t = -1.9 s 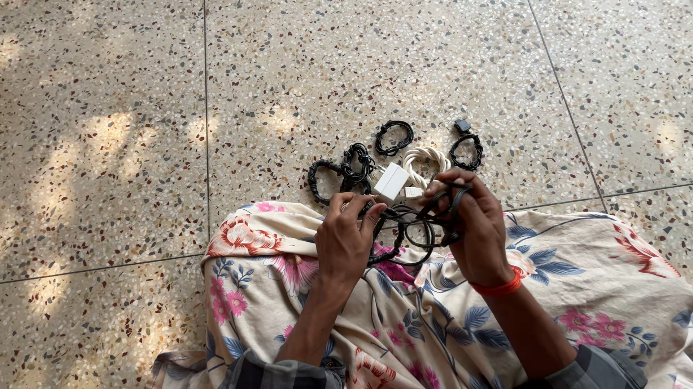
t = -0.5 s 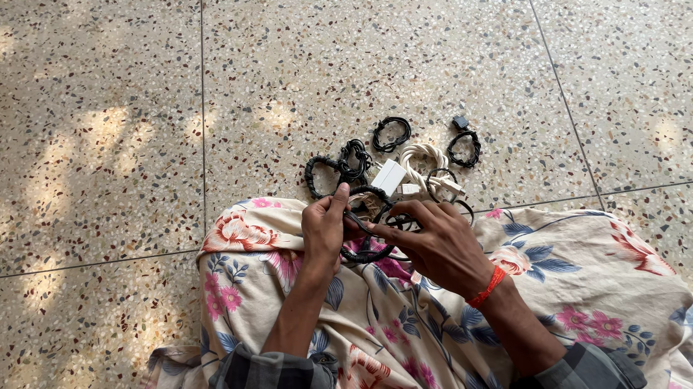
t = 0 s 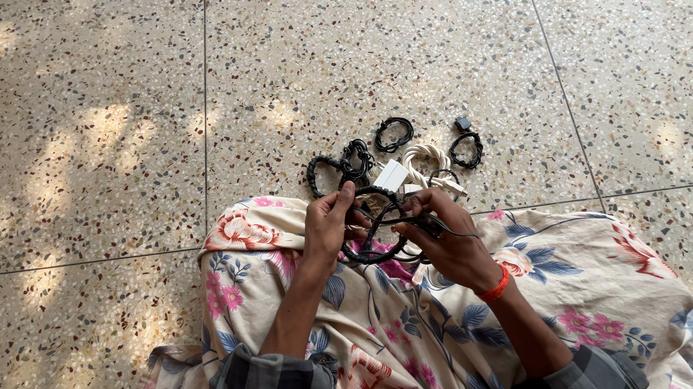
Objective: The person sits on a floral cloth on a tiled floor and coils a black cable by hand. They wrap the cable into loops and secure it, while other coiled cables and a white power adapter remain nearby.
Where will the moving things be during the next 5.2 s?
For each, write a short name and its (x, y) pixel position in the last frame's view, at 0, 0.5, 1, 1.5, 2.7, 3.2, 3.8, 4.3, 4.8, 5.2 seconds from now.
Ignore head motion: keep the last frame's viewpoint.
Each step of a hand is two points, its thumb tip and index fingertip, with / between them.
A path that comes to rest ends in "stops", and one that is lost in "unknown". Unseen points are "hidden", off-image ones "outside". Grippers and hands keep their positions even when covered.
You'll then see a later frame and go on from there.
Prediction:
long black cable: (377, 225) (411, 244) (422, 256) (410, 266) (410, 264) (390, 255) (381, 240) (378, 227) (371, 222) (393, 244)
left hand: (347, 184)/(359, 206) (402, 222)/(397, 232) (416, 239)/(402, 250) (394, 228)/(394, 244) (392, 231)/(395, 214) (365, 225)/(371, 194) (364, 203)/(359, 196) (352, 200)/(350, 193) (336, 194)/(338, 190) (383, 214)/(379, 210)
right hand: (400, 229)/(417, 217) (435, 192)/(441, 184) (422, 182)/(427, 174) (406, 234)/(383, 210) (413, 214)/(407, 207) (385, 248)/(374, 232) (375, 250)/(385, 199) (400, 222)/(401, 180) (405, 277)/(401, 237) (411, 212)/(402, 209)

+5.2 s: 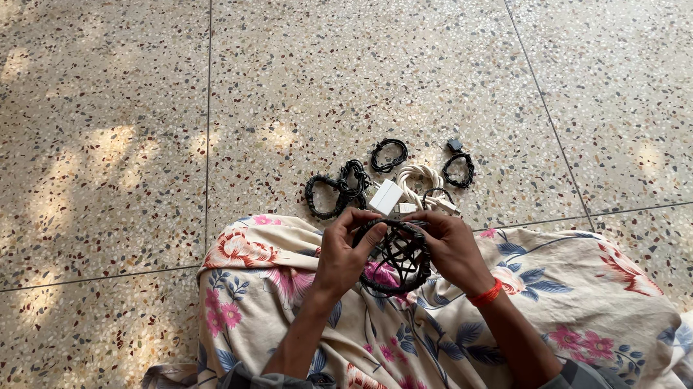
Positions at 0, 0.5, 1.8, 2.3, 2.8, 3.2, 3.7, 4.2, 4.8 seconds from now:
long black cable: (393, 256) (385, 249) (366, 232) (372, 225) (371, 230) (389, 251) (416, 259) (413, 264) (394, 265)
left hand: (383, 227)/(379, 223) (363, 215)/(366, 211) (335, 201)/(329, 205) (339, 202)/(334, 201) (352, 210)/(348, 209) (370, 223)/(369, 215) (416, 261)/(401, 247) (415, 268)/(399, 249) (380, 249)/(374, 236)
right hand: (410, 225)/(401, 222) (435, 203)/(399, 203) (407, 259)/(404, 249) (550, 189)/(530, 180) (371, 258)/(382, 251) (396, 260)/(391, 284) (441, 210)/(423, 202) (428, 221)/(402, 220) (437, 203)/(433, 194)

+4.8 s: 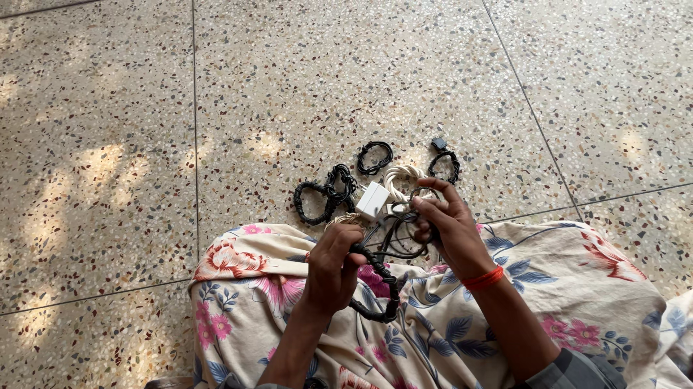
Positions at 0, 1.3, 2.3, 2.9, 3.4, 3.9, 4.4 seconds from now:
long black cable: (381, 265) (361, 263) (361, 248) (351, 234) (351, 234) (378, 232) (383, 257)
left hand: (365, 249)/(359, 237) (345, 229)/(341, 217) (345, 217)/(344, 214) (327, 210)/(328, 206) (327, 212)/(320, 212) (351, 215)/(346, 214) (372, 237)/(367, 235)
right hand: (420, 200)/(417, 192) (360, 270)/(366, 276) (393, 263)/(363, 221) (374, 254)/(369, 242) (352, 275)/(356, 220) (438, 220)/(435, 210) (478, 198)/(488, 159)

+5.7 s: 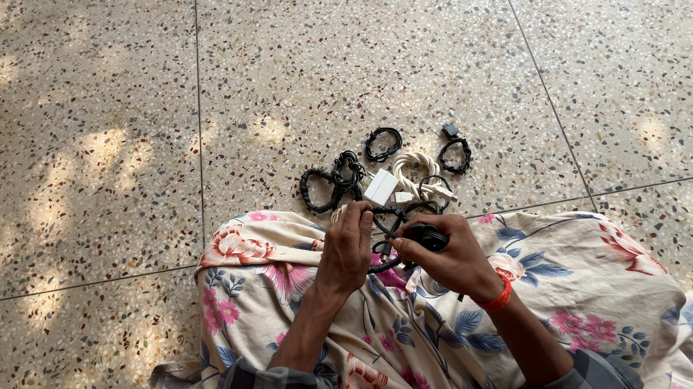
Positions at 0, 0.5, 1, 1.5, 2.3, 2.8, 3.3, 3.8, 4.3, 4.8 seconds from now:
long black cable: (387, 238) (391, 246) (411, 248) (402, 264) (401, 272) (400, 281) (399, 270) (388, 261) (379, 246) (379, 248)
left hand: (367, 210)/(369, 208) (366, 224)/(366, 225) (408, 249)/(391, 227) (395, 239)/(387, 251) (393, 247)/(378, 258) (381, 280)/(381, 265) (383, 247)/(389, 237) (366, 232)/(370, 220) (358, 215)/(360, 214) (363, 216)/(371, 220)
right hand: (396, 247)/(395, 245) (402, 243)/(396, 242) (423, 202)/(409, 210) (450, 171)/(454, 166) (420, 204)/(423, 207) (399, 264)/(409, 276) (381, 264)/(378, 248) (421, 206)/(374, 220) (416, 208)/(416, 190) (372, 273)/(386, 242)

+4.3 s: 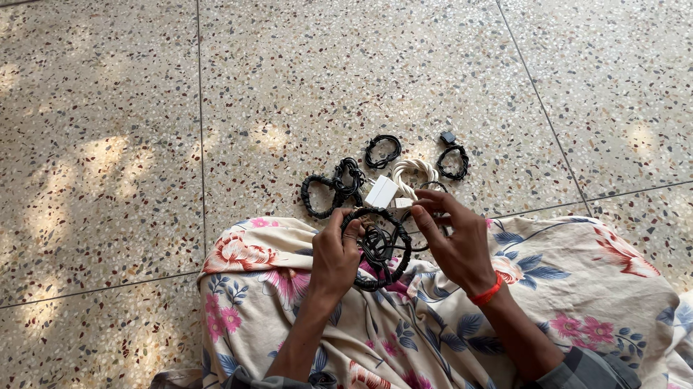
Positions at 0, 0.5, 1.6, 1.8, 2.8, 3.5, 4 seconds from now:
long black cable: (378, 247) (378, 249) (371, 237) (374, 241) (403, 249) (401, 254) (400, 265)
left hand: (357, 217)/(359, 216) (362, 218)/(369, 222) (356, 216)/(357, 216) (358, 218)/(358, 212) (393, 243)/(380, 251) (396, 254)/(381, 254) (404, 264)/(390, 246)
right hand: (414, 210)/(413, 192) (371, 275)/(385, 243) (370, 252)/(389, 259) (382, 253)/(385, 273) (425, 200)/(409, 217) (400, 216)/(422, 186) (401, 250)/(424, 247)

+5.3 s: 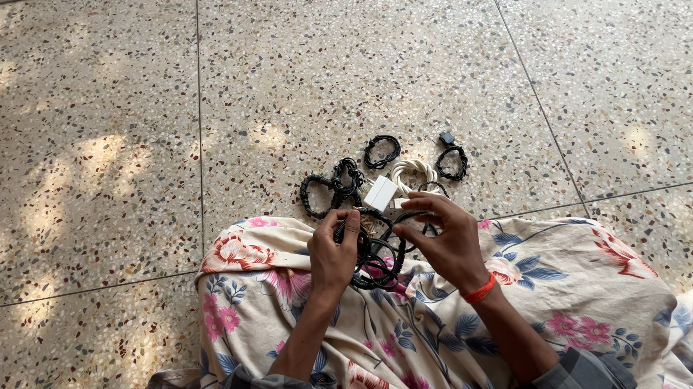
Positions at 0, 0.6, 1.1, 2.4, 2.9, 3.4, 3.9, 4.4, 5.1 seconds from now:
long black cable: (376, 251) (372, 241) (378, 243) (410, 282) (394, 273) (389, 260) (382, 256) (374, 255) (389, 245)
left hand: (356, 211)/(355, 219) (351, 214)/(356, 218) (360, 211)/(354, 216) (418, 275)/(399, 262) (394, 249)/(385, 234) (378, 223)/(374, 221) (368, 216)/(360, 218) (359, 214)/(360, 221) (373, 224)/(371, 221)
right hand: (398, 230)/(404, 202) (356, 274)/(373, 221) (398, 224)/(377, 220) (400, 197)/(404, 183) (378, 271)/(375, 237) (417, 211)/(376, 239) (385, 259)/(386, 233) (375, 284)/(369, 244) (438, 196)/(424, 190)

